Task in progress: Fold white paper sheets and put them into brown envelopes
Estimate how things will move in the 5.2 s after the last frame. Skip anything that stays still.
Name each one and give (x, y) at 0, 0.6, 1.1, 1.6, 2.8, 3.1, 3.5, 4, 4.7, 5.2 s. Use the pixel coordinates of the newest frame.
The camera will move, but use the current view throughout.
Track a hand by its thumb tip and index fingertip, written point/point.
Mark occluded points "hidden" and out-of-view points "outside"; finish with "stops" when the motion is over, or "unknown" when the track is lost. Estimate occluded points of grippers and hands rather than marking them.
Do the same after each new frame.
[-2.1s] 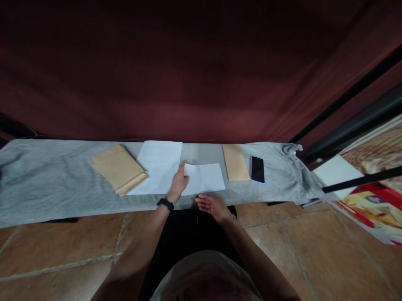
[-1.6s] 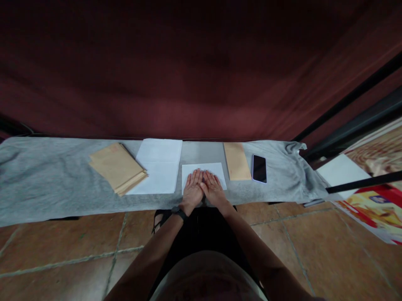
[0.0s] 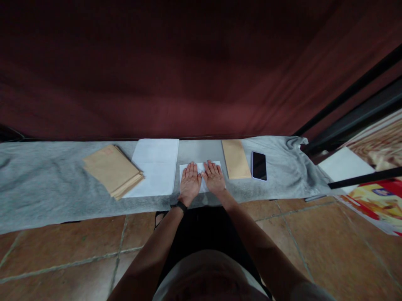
left hand: (199, 176)/(196, 166) (196, 180)/(188, 169) (196, 193)/(186, 180) (203, 196)/(201, 182) (210, 173)/(205, 163) (209, 176)/(207, 166) (206, 196)/(210, 185) (207, 198)/(208, 188) (208, 183)/(206, 172) (197, 176)/(189, 166)
right hand: (203, 174)/(204, 164) (206, 176)/(213, 166) (211, 186)/(218, 174) (209, 192)/(211, 180) (210, 196)/(214, 183) (211, 196)/(215, 183) (210, 192)/(212, 180) (204, 176)/(204, 167) (211, 183)/(214, 171) (210, 183)/(215, 171)

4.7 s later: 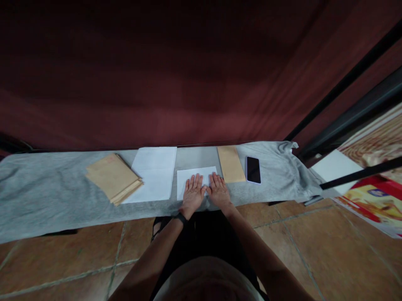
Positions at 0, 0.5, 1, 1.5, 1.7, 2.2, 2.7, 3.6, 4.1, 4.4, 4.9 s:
left hand: (204, 187)/(202, 176) (194, 180)/(186, 171) (195, 193)/(191, 181) (198, 198)/(198, 185) (198, 198)/(198, 185) (199, 199)/(196, 185) (194, 193)/(189, 180) (192, 182)/(186, 172) (197, 194)/(195, 180) (198, 197)/(194, 184) (192, 201)/(184, 188)
right hand: (207, 187)/(210, 175) (207, 187)/(210, 175) (206, 188)/(210, 176) (199, 194)/(198, 184) (199, 196)/(199, 184) (206, 195)/(211, 182) (211, 194)/(214, 181) (202, 181)/(207, 171) (200, 188)/(203, 177) (200, 195)/(203, 183) (209, 197)/(213, 183)

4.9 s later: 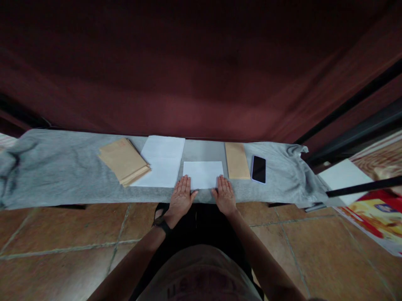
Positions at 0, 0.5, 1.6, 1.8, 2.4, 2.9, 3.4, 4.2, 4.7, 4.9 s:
folded white paper sheet: (203, 175) (203, 174) (203, 174) (204, 174) (203, 174) (203, 175) (203, 175) (205, 161) (203, 185) (203, 185)
left hand: (196, 192)/(189, 178) (213, 188)/(210, 175) (210, 190)/(212, 178) (210, 197)/(213, 184) (208, 198)/(208, 186) (199, 195)/(194, 180) (195, 197)/(190, 181) (187, 193)/(183, 179) (193, 192)/(196, 186) (194, 199)/(198, 189)
right hand: (213, 190)/(219, 178) (215, 190)/(220, 178) (214, 190)/(219, 178) (214, 190)/(219, 179) (207, 186)/(209, 175) (214, 187)/(220, 176) (219, 180)/(223, 176) (214, 173)/(210, 170) (216, 204)/(209, 199) (221, 203)/(210, 194)

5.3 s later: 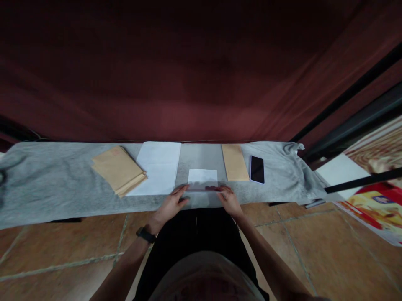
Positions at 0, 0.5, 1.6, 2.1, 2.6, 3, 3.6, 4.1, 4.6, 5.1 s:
left hand: (187, 200)/(190, 186) (189, 185)/(188, 175) (189, 186)/(186, 175) (205, 197)/(206, 183) (204, 199)/(203, 183) (197, 196)/(191, 183) (213, 187)/(209, 175) (202, 184)/(200, 173) (201, 184)/(198, 172) (198, 183)/(191, 172)
right hand: (217, 193)/(213, 191) (217, 186)/(217, 180) (217, 184)/(217, 177) (207, 192)/(206, 182) (205, 198)/(209, 184) (209, 198)/(214, 184) (212, 197)/(214, 185) (204, 182)/(205, 174) (207, 184)/(211, 172) (210, 191)/(213, 178)

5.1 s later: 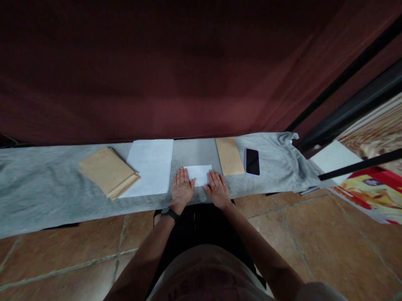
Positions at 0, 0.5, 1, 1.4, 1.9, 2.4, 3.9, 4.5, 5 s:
left hand: (193, 180)/(185, 169) (215, 183)/(216, 175) (214, 177)/(213, 167) (210, 191)/(213, 180) (208, 199)/(210, 188) (208, 198)/(210, 187) (196, 179)/(191, 168) (195, 179)/(184, 169) (194, 180)/(190, 168)
right hand: (205, 187)/(209, 174) (208, 194)/(207, 184) (210, 194)/(208, 186) (213, 193)/(209, 186) (208, 185)/(205, 177) (204, 176)/(206, 165) (204, 181)/(206, 169) (204, 180)/(207, 169) (200, 186)/(202, 174)

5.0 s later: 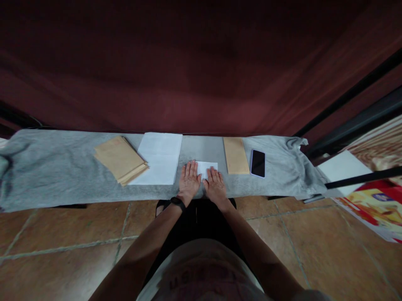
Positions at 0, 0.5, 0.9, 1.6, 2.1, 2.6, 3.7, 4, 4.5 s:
left hand: (199, 175)/(197, 163) (208, 182)/(205, 170) (200, 179)/(194, 168) (205, 178)/(206, 167) (203, 176)/(201, 165) (198, 174)/(193, 164) (214, 177)/(217, 170) (216, 175)/(217, 166) (208, 173)/(205, 163)
right hand: (205, 181)/(208, 170) (208, 182)/(210, 170) (208, 181)/(215, 170) (207, 177)/(209, 168) (206, 176)/(211, 166) (209, 176)/(216, 166) (209, 188)/(209, 179) (209, 188)/(210, 180) (209, 187)/(212, 177)

